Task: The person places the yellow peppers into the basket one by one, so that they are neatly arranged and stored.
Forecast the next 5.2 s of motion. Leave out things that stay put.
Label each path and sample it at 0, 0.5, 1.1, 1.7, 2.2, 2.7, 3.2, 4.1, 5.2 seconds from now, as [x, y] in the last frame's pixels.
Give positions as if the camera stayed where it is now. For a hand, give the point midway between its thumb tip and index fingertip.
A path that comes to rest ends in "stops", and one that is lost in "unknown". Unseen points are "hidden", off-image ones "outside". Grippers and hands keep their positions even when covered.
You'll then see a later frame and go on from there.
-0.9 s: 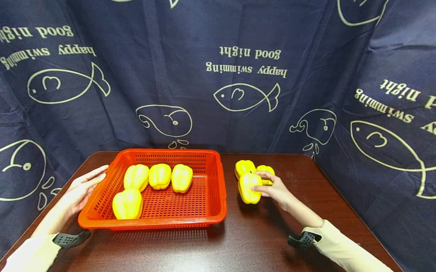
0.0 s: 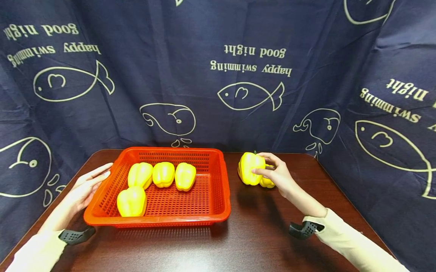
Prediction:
yellow bell pepper: [251, 168] [240, 164] [218, 167] [198, 171] [185, 174] [176, 180] [167, 188] [159, 196] [155, 199]
right hand: [256, 163] [244, 159] [221, 160] [202, 163] [188, 166] [177, 171] [168, 180] [160, 188] [157, 194]

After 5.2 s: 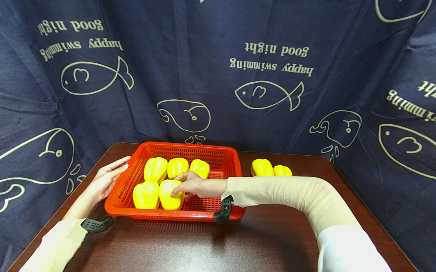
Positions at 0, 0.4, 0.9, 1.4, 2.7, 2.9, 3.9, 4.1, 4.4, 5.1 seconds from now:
right hand: [173, 189] [173, 189] [177, 188] [180, 185] [208, 171] [214, 168] [256, 160] [264, 163] [274, 167] [293, 173]

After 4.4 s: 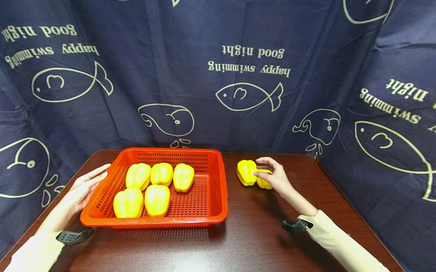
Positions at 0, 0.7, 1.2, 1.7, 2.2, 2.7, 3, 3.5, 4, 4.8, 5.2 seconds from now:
right hand: [257, 168] [276, 173] [276, 173] [275, 170] [273, 172] [271, 173] [271, 173] [273, 175] [272, 175] [272, 178] [272, 181]

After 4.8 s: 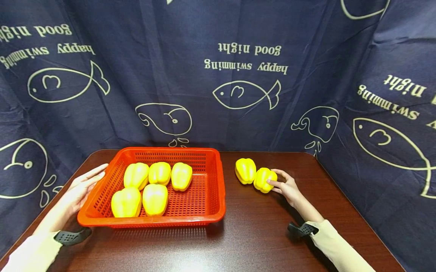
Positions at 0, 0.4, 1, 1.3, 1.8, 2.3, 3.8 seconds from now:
yellow bell pepper: [265, 180] [264, 183] [261, 184] [258, 183] [251, 179] [236, 175] [188, 182]
right hand: [270, 176] [270, 179] [267, 180] [264, 180] [257, 176] [243, 171] [192, 176]

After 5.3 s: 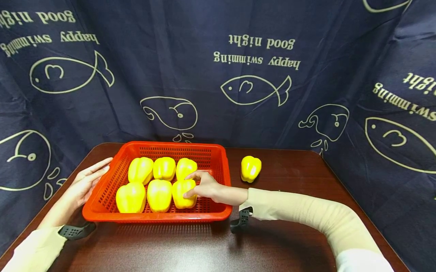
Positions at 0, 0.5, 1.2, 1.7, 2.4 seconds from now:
right hand: [184, 189] [183, 190] [183, 192] [183, 189] [191, 170]

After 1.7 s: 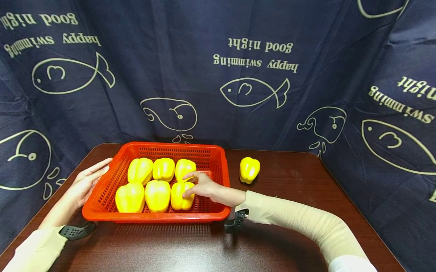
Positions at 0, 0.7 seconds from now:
right hand: [182, 189] [191, 171]

